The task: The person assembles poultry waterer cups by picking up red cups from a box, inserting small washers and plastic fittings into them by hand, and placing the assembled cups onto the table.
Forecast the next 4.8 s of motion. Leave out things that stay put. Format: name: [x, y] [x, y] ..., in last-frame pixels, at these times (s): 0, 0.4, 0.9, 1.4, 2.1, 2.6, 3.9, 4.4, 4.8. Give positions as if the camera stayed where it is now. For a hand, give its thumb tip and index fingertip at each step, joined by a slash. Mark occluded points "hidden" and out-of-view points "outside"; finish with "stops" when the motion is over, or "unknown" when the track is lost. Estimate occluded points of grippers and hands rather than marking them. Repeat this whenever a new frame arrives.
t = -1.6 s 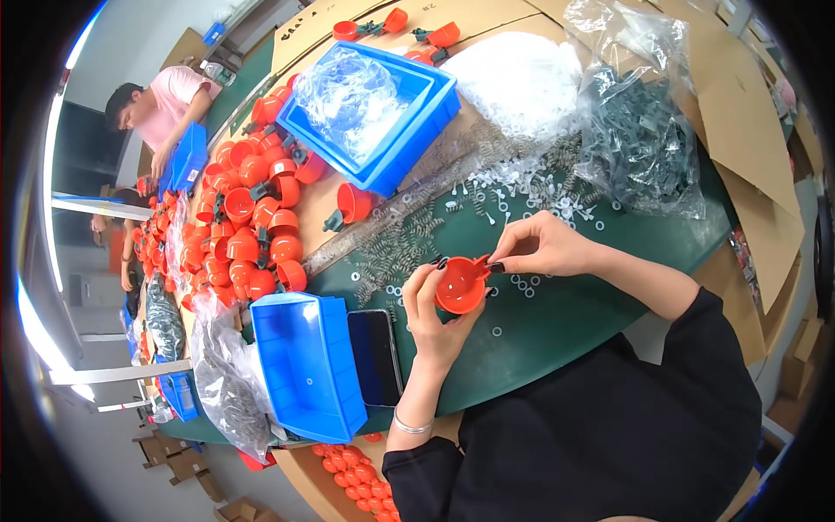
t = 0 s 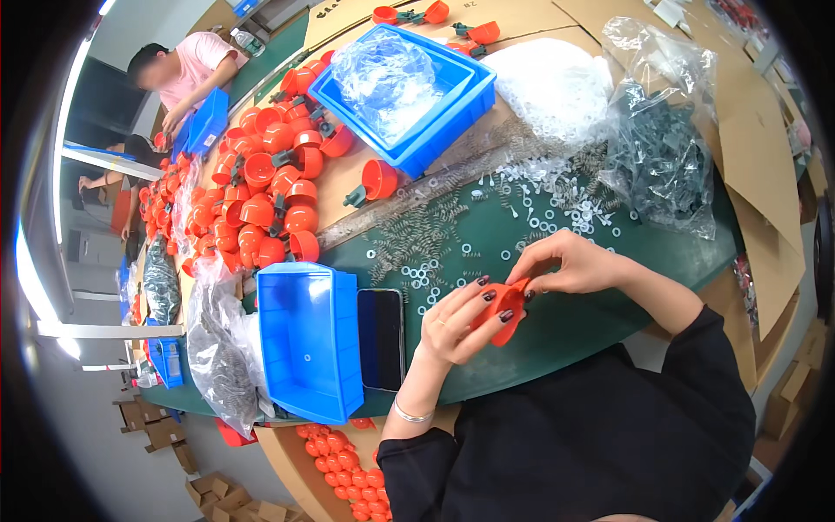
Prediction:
red plastic waterer cup: [501, 311] [502, 309] [450, 301] [473, 287] [477, 295] [474, 298] [488, 291] [487, 287] [491, 293]
dark green plastic fitting: hidden hidden hidden hidden hidden hidden [532, 255] [521, 269] [522, 275]
left hand: [512, 311]/[511, 312] [514, 311]/[512, 312] [488, 299]/[426, 297] [499, 292]/[454, 279] [505, 304]/[459, 288] [503, 310]/[457, 285] [509, 297]/[478, 277] [515, 297]/[484, 272] [519, 304]/[489, 282]
right hand: [531, 290]/[510, 283] [529, 289]/[510, 283] [489, 263]/[481, 255] [521, 270]/[509, 261] [526, 293]/[514, 273] [669, 219]/[682, 192] [541, 264]/[511, 244] [533, 276]/[508, 257] [535, 283]/[514, 267]

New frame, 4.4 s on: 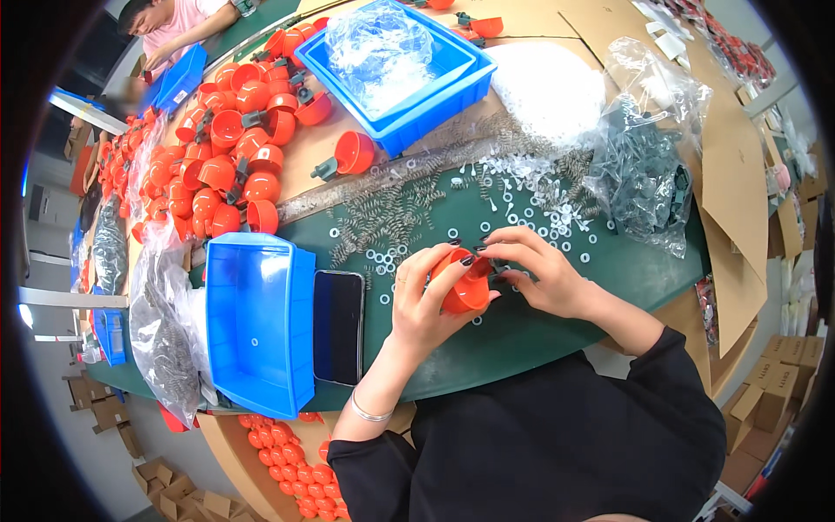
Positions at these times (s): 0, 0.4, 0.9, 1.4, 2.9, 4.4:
red plastic waterer cup: [461, 281] [465, 287] [440, 257] [177, 136] hidden hidden
red plastic waterer cup: hidden hidden hidden hidden [191, 457] [477, 263]
dark green plastic fitting: [497, 265] [496, 271] [476, 253] hidden hidden hidden
left hand: [487, 294]/[462, 263] [490, 302]/[467, 275] [472, 271]/[432, 238] [146, 145]/[177, 118] [201, 451]/[167, 468] [477, 272]/[478, 235]
right hand: [507, 274]/[486, 251] [508, 281]/[491, 262] [483, 268]/[481, 253] [475, 288]/[458, 259] [494, 216]/[499, 207] [505, 244]/[488, 232]

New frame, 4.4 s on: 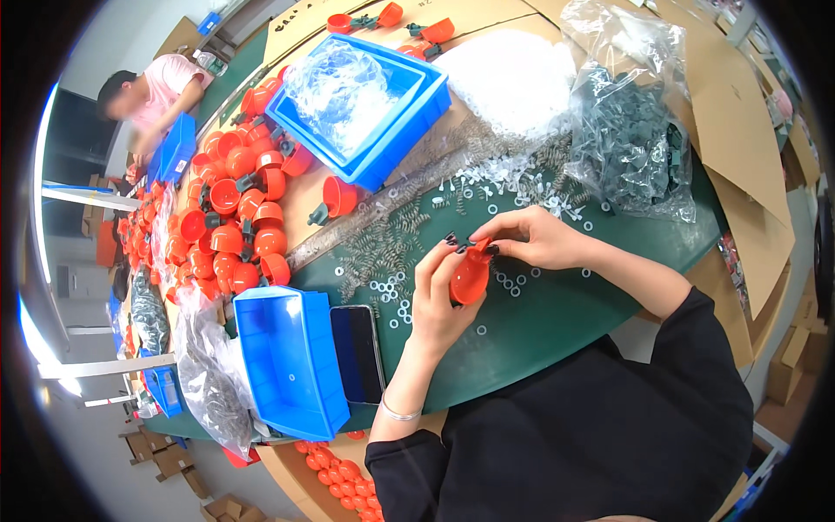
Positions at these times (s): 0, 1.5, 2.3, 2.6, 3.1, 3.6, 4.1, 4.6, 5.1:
red plastic waterer cup: [470, 275] [453, 275] [454, 273] [457, 270] [462, 269] [464, 269] [465, 272] [456, 265] [446, 257]
dark green plastic fitting: hidden hidden [676, 175] [637, 185] [510, 222] [497, 247] [497, 243] [487, 246] [483, 248]
left hand: [476, 282]/[461, 251] [471, 285]/[427, 254] [465, 286]/[432, 248] [472, 283]/[436, 245] [477, 280]/[438, 246] [479, 278]/[445, 242] [478, 285]/[447, 245] [476, 280]/[435, 241] [471, 266]/[427, 232]
right hand: [496, 251]/[477, 242] [512, 242]/[508, 222] [671, 184]/[678, 158] [654, 194]/[646, 181] [509, 235]/[486, 212] [508, 252]/[482, 235] [504, 256]/[483, 235] [494, 267]/[483, 249] [495, 255]/[481, 244]

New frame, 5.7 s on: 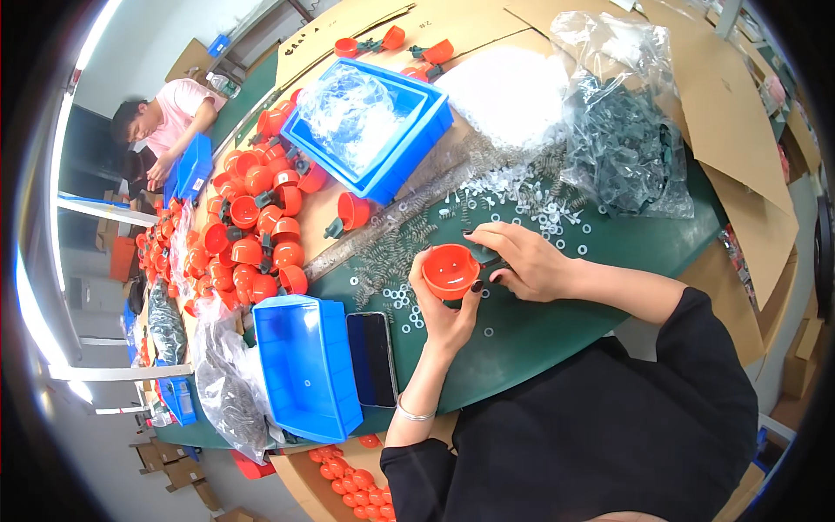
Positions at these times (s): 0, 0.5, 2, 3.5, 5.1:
red plastic waterer cup: [450, 270] [452, 273] [178, 248] hidden hidden
red plastic waterer cup: hidden hidden hidden [298, 495] [465, 280]
left hand: [478, 281]/[426, 249] [477, 284]/[430, 249] [166, 273]/[189, 255] [304, 485]/[289, 476] [483, 293]/[446, 257]
right hand: [489, 277]/[474, 237] [508, 245]/[487, 222] [502, 302]/[479, 286] [466, 203]/[459, 201] [504, 261]/[498, 258]

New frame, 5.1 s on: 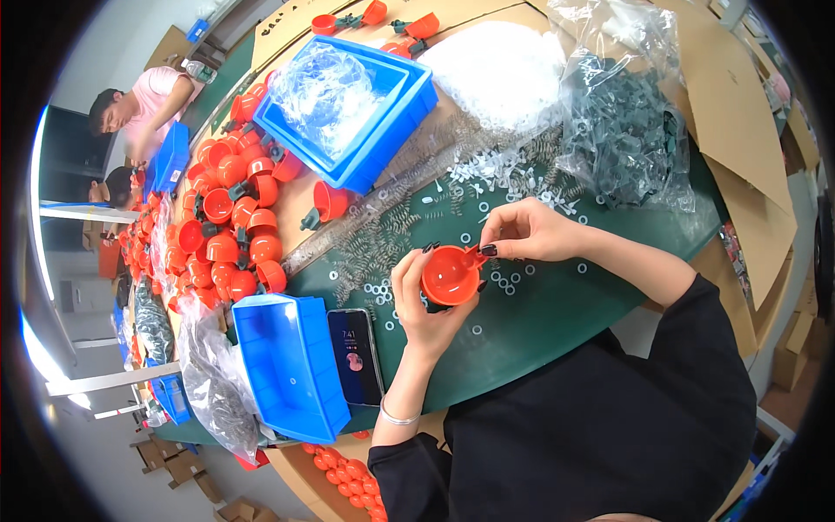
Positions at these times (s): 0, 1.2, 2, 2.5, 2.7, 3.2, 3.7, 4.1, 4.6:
red plastic waterer cup: [450, 275] [415, 269] [421, 278] [420, 279] [419, 281] [437, 285] [444, 279] [451, 272] [453, 269]
dark green plastic fitting: hidden hidden hidden hidden hidden [679, 161] [561, 237] [503, 223] [501, 230]
left hand: [469, 287]/[428, 252] [437, 276]/[387, 256] [444, 286]/[394, 264] [442, 290]/[395, 262] [441, 291]/[393, 263] [452, 295]/[407, 266] [464, 289]/[418, 262] [467, 283]/[425, 255] [468, 280]/[431, 249]
right hand: [492, 255]/[486, 250] [454, 220]/[455, 210] [496, 248]/[478, 227] [644, 157]/[646, 147] [625, 157]/[627, 137] [670, 179]/[668, 147] [553, 234]/[550, 224] [503, 239]/[488, 221] [508, 236]/[485, 213]

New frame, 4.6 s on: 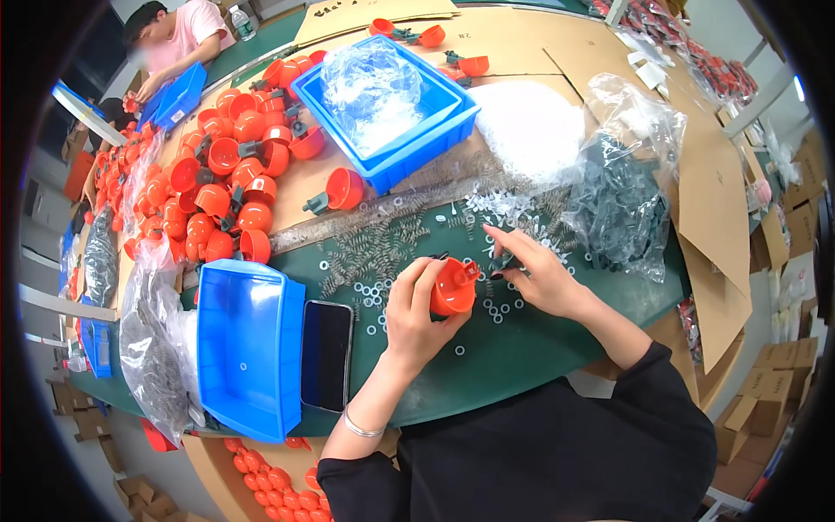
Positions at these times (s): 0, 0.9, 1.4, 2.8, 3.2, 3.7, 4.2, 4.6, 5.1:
red plastic waterer cup: [451, 287] [460, 296] [445, 281] [185, 128] hidden hidden hidden hidden hidden
red plastic waterer cup: hidden hidden hidden hidden hidden hidden [248, 463] [283, 381] [439, 278]
dark green plastic fitting: [502, 262] [484, 271] [475, 272] hidden hidden hidden hidden hidden hidden
left hand: [458, 303]/[441, 261] [470, 309]/[452, 267] [468, 303]/[432, 259] [145, 150]/[182, 143] [146, 417]/[110, 384] [277, 448]/[266, 445] [245, 470]/[229, 465] [293, 400]/[229, 370] [456, 299]/[429, 261]
right hand: [505, 270]/[493, 243] [493, 284]/[481, 258] [478, 286]/[475, 268] [470, 313]/[455, 302] [473, 319]/[455, 312] [486, 304]/[467, 297] [482, 321]/[470, 314] [509, 251]/[494, 245] [506, 251]/[509, 243]

